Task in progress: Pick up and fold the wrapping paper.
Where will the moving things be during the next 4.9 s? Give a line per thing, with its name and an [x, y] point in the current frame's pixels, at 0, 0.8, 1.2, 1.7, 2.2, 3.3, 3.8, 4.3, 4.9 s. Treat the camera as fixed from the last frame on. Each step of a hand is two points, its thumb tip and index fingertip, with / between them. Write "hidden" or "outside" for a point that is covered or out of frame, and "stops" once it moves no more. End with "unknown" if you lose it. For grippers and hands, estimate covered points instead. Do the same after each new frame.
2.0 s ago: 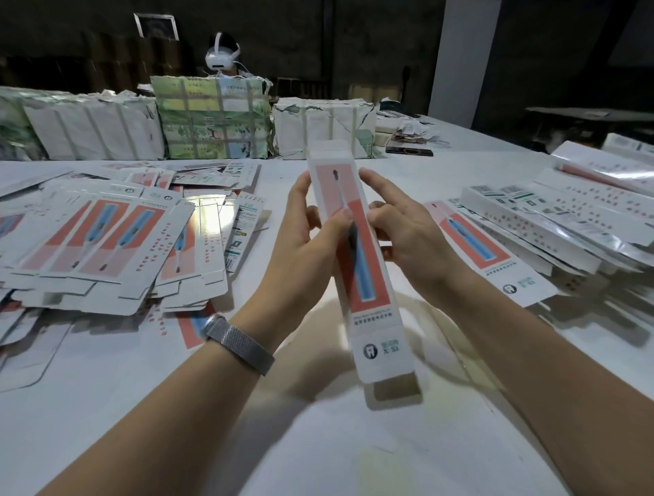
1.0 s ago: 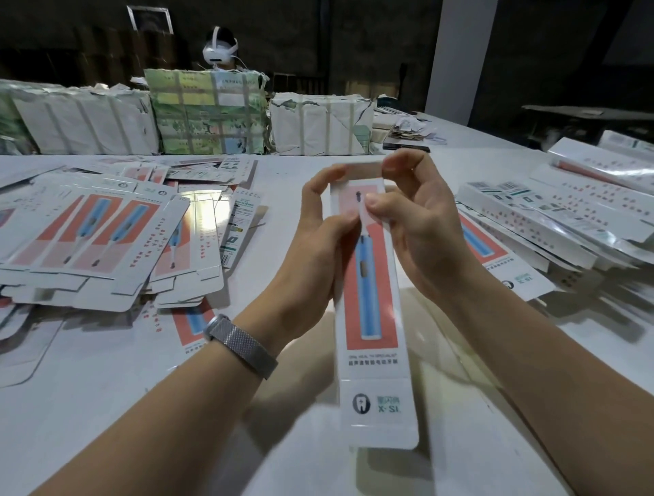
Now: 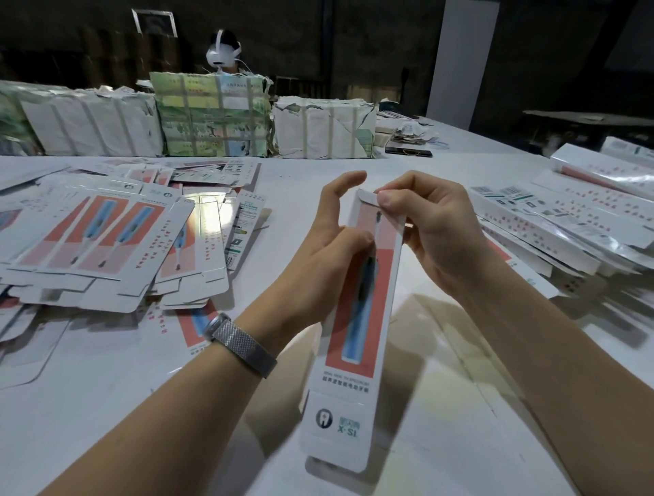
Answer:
pink and white toothbrush carton: [358, 312] [351, 322] [383, 268] [511, 149] [585, 211] stops
pink and white toothbrush carton: hidden hidden hidden hidden hidden [289, 206] [345, 254] [338, 265] [340, 280]
left hand: [367, 233]/[372, 174] [358, 234]/[371, 196] [354, 202]/[337, 176] [338, 188]/[332, 161] [339, 233]/[349, 225] [268, 218]/[281, 162] [355, 226]/[364, 198] [334, 196]/[374, 193] [356, 210]/[389, 221]
right hand: [379, 196]/[381, 203] [395, 184]/[375, 200] [419, 153]/[379, 146] [466, 161]/[489, 106] [476, 176]/[459, 162] [331, 249]/[317, 245] [366, 201]/[376, 155] [371, 202]/[375, 159] [391, 184]/[406, 203]

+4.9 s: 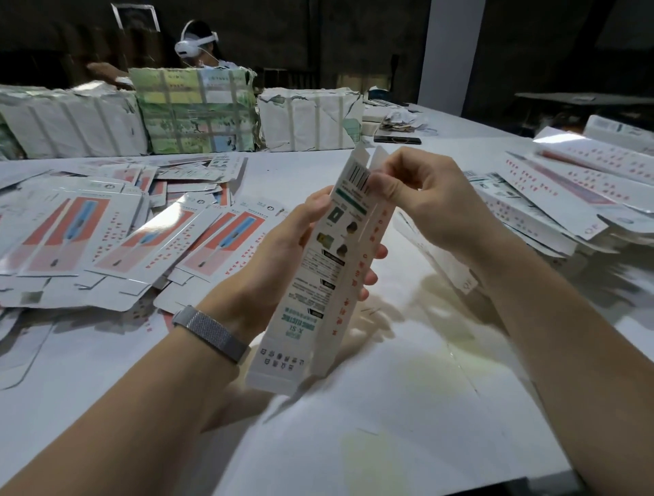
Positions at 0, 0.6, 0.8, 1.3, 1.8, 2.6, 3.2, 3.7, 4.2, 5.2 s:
pink and white toothbrush carton: [322, 271] [337, 263] [328, 270] [337, 278] [341, 296] [340, 302] [325, 293] [363, 242] [497, 170] [480, 215]
left hand: [332, 200]/[368, 210] [314, 196]/[311, 151] [304, 204]/[313, 152] [329, 197]/[334, 162] [347, 201]/[337, 150] [352, 211]/[350, 159] [329, 199]/[339, 168] [303, 182]/[291, 149] [327, 186]/[320, 153] [260, 268]/[251, 232]
right hand: [369, 173]/[384, 192] [357, 177]/[360, 146] [349, 193]/[339, 156] [364, 199]/[361, 160] [370, 171]/[375, 181] [378, 177]/[377, 186] [375, 159]/[346, 178] [321, 220]/[329, 154] [440, 177]/[445, 143] [345, 225]/[340, 218]

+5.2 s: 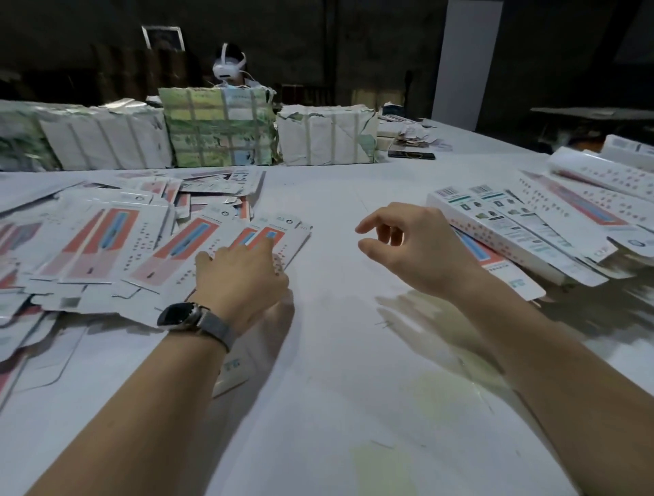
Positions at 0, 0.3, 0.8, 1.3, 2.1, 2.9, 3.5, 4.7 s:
pink and white toothbrush carton: [255, 256] [263, 260] [346, 245] [340, 269] [350, 299] [358, 301] [353, 309] [362, 319]
left hand: [278, 279]/[269, 244] [290, 269]/[278, 250] [348, 235]/[354, 187] [337, 216]/[363, 194] [357, 210]/[386, 214] [347, 213]/[348, 187] [346, 221]/[349, 196] [364, 225]/[371, 189]
right hand: [361, 240]/[356, 233] [359, 241]/[354, 236] [374, 200]/[385, 155] [355, 238]/[359, 171] [382, 189]/[405, 208] [379, 187]/[367, 176] [381, 191]/[360, 212] [380, 207]/[374, 209]

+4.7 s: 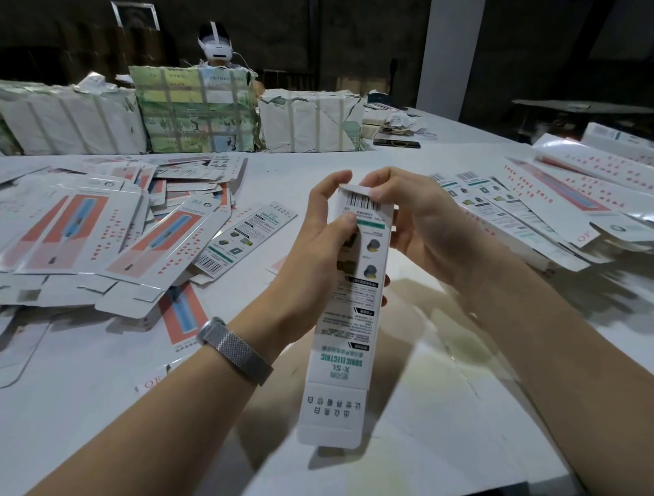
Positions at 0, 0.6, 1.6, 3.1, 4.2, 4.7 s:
pink and white toothbrush carton: [349, 307] [350, 308] [348, 311] [507, 155] [522, 207] [522, 207]
pink and white toothbrush carton: hidden hidden hidden [338, 250] [325, 206] [322, 264]
left hand: [350, 211]/[357, 172] [360, 214]/[350, 155] [364, 215]/[358, 159] [321, 184]/[322, 140] [309, 214]/[318, 200] [300, 179]/[350, 189]
right hand: [367, 192]/[361, 194] [381, 185]/[382, 194] [391, 179]/[392, 197] [471, 152]/[474, 127] [358, 190]/[358, 164] [335, 223]/[339, 155]

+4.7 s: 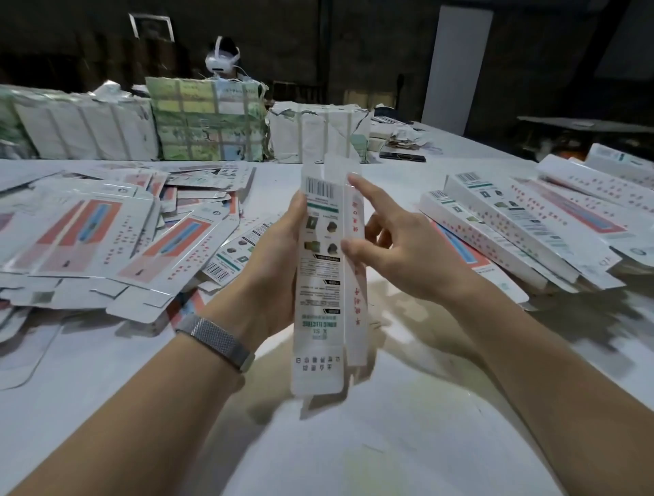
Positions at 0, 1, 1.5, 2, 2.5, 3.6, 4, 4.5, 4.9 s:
pink and white toothbrush carton: [329, 276] [333, 302] [348, 302] [358, 312] [351, 317] [349, 334] [345, 333] [341, 332] [339, 325]
left hand: [310, 193]/[358, 203] [347, 206]/[385, 227] [349, 208]/[353, 178] [343, 211]/[346, 200] [342, 210]/[352, 200] [365, 219]/[370, 202] [379, 237]/[369, 199] [365, 227]/[368, 198] [349, 216]/[355, 199]
right hand: [343, 236]/[348, 170] [368, 193]/[395, 215] [373, 182]/[392, 192] [368, 194]/[356, 196] [372, 197]/[360, 209] [366, 214]/[362, 204] [370, 210]/[365, 214] [381, 201]/[368, 212] [371, 191]/[346, 209]

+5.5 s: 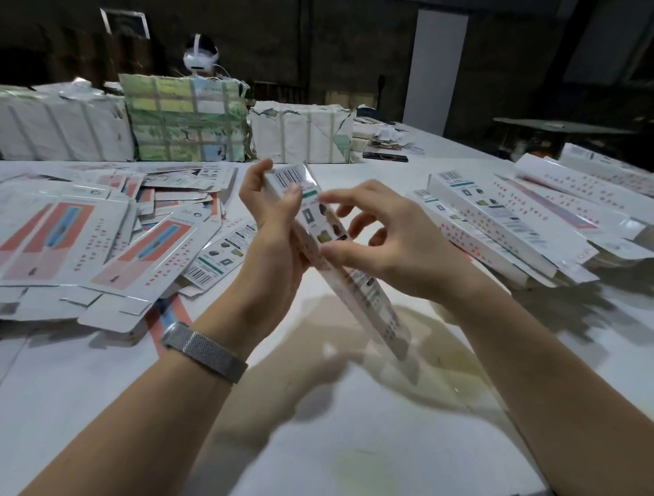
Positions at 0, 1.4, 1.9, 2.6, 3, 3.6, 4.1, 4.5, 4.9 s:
pink and white toothbrush carton: [339, 261] [535, 202] stops
pink and white toothbrush carton: [225, 254] [261, 248] [266, 227] [318, 257] [318, 270] [336, 267] [334, 279] [328, 288] [331, 301]
left hand: [296, 183]/[289, 159] [281, 273]/[263, 235] [252, 232]/[258, 213] [309, 210]/[330, 208] [286, 192]/[352, 220] [353, 223]/[319, 195] [324, 202]/[308, 158] [315, 194]/[316, 176] [315, 198]/[300, 161]
right hand: [325, 242]/[317, 192] [320, 244]/[310, 241] [331, 228]/[320, 224] [323, 210]/[322, 165] [332, 194]/[330, 184] [334, 180]/[349, 150] [342, 177]/[336, 160] [334, 187]/[324, 182] [341, 198]/[344, 169]

